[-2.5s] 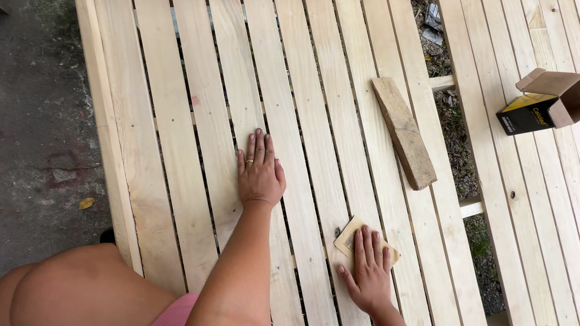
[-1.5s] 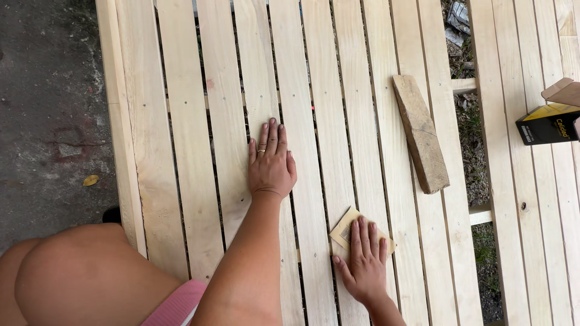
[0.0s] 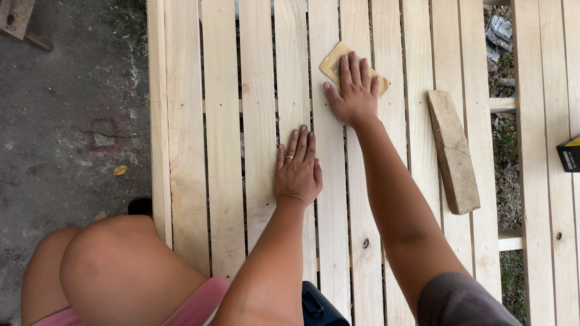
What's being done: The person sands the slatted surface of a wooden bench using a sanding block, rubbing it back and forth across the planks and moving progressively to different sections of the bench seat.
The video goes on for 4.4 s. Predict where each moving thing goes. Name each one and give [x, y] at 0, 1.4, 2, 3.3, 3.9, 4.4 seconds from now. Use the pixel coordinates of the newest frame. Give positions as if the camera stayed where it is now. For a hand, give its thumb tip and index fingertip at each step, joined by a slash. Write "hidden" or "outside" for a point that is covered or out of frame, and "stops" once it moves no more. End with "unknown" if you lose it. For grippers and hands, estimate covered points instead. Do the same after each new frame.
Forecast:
tan sandpaper sheet: [354, 74] [398, 193] [355, 148] [416, 105] [413, 107] [405, 123]
left hand: [316, 161]/[311, 133] [308, 159]/[304, 131] [307, 152]/[296, 118] [413, 128]/[421, 108] [435, 117]/[439, 86] [412, 162]/[420, 133]
right hand: [325, 86]/[345, 57] [371, 221]/[398, 195] [422, 194]/[473, 195] [430, 196]/[455, 186] stops

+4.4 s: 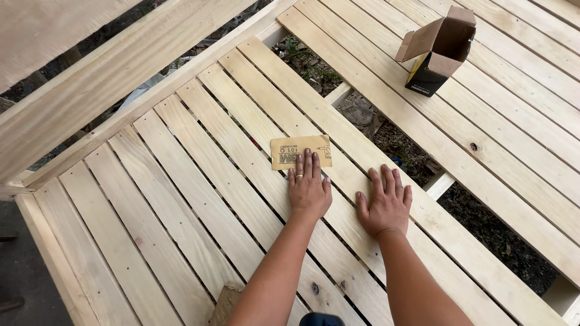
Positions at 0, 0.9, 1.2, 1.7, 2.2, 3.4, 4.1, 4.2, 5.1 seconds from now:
tan sandpaper sheet: [301, 152] [299, 152] [298, 151] [299, 151] [300, 152] [299, 151] [299, 150] [298, 150] [312, 159]
left hand: [325, 178]/[314, 153] [313, 168]/[312, 170] [312, 169]/[311, 171] [315, 169]/[315, 173] [333, 170]/[334, 173] [323, 175]/[325, 175] [303, 152]/[303, 136] [309, 163]/[312, 144] [319, 188]/[312, 143]

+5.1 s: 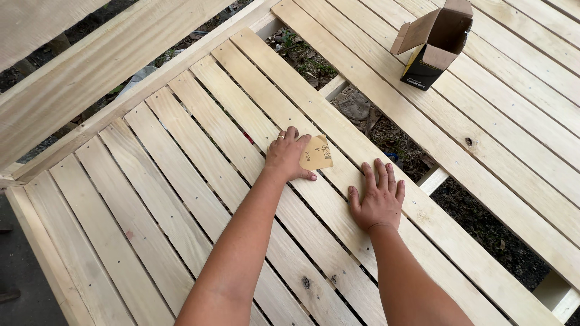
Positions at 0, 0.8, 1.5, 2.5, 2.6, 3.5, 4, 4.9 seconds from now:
tan sandpaper sheet: [306, 154] [318, 182] [310, 165] [294, 163] [293, 157] [297, 168] [295, 156] [294, 157]
left hand: [313, 183]/[307, 137] [316, 186]/[326, 183] [313, 167]/[317, 166] [305, 171]/[314, 174] [302, 168]/[307, 173] [306, 179]/[309, 179] [310, 174]/[313, 175] [310, 169]/[312, 171]

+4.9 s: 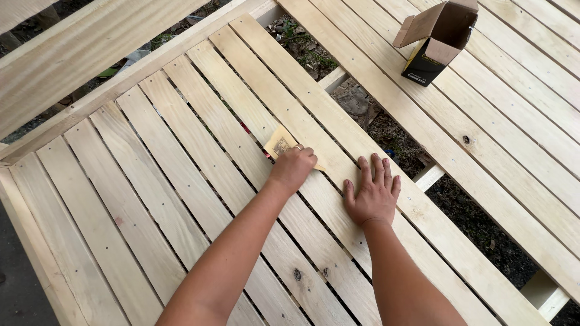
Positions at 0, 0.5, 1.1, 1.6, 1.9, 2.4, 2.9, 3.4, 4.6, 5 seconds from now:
tan sandpaper sheet: [291, 149] [284, 143] [292, 149] [282, 143] [293, 175] [285, 157] [314, 164] [277, 123] [275, 130] [278, 135]
left hand: [306, 162]/[308, 164] [305, 160]/[307, 162] [308, 163]/[311, 165] [304, 161]/[308, 162] [301, 186]/[311, 180] [293, 171]/[309, 151] [323, 177]/[334, 159] [280, 128]/[291, 134] [289, 145]/[294, 147] [293, 149]/[297, 150]

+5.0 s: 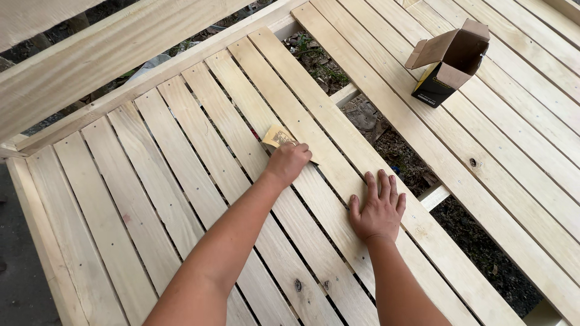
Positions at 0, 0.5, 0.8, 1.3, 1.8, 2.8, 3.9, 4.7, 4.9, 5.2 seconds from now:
tan sandpaper sheet: [287, 145] [295, 154] [302, 167] [278, 141] [301, 189] [332, 214] [301, 158] [310, 166] [317, 167] [309, 155]
left hand: [301, 159]/[305, 160] [304, 164]/[308, 167] [308, 173]/[313, 176] [287, 156]/[294, 153] [312, 206]/[315, 190] [344, 223]/[353, 211] [305, 159]/[307, 163] [319, 171]/[319, 178] [323, 175]/[323, 179] [322, 167]/[324, 170]
right hand: [354, 197]/[370, 174] [354, 197]/[370, 174] [354, 197]/[370, 174] [355, 196]/[371, 173] [356, 193]/[370, 171] [386, 215]/[395, 195] [383, 211]/[392, 200] stops

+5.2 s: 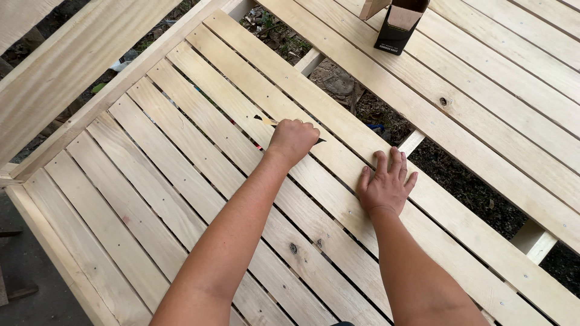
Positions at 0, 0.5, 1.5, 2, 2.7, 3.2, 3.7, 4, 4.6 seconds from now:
tan sandpaper sheet: [288, 129] [286, 145] [312, 167] [304, 160] [298, 157] [313, 167] [303, 159] [299, 156] [280, 145]
left hand: [302, 138]/[305, 141] [303, 159]/[306, 162] [327, 176]/[332, 175] [330, 178]/[334, 179] [324, 173]/[328, 173] [331, 177]/[335, 177] [322, 171]/[327, 169] [311, 164]/[318, 163] [301, 155]/[306, 154]

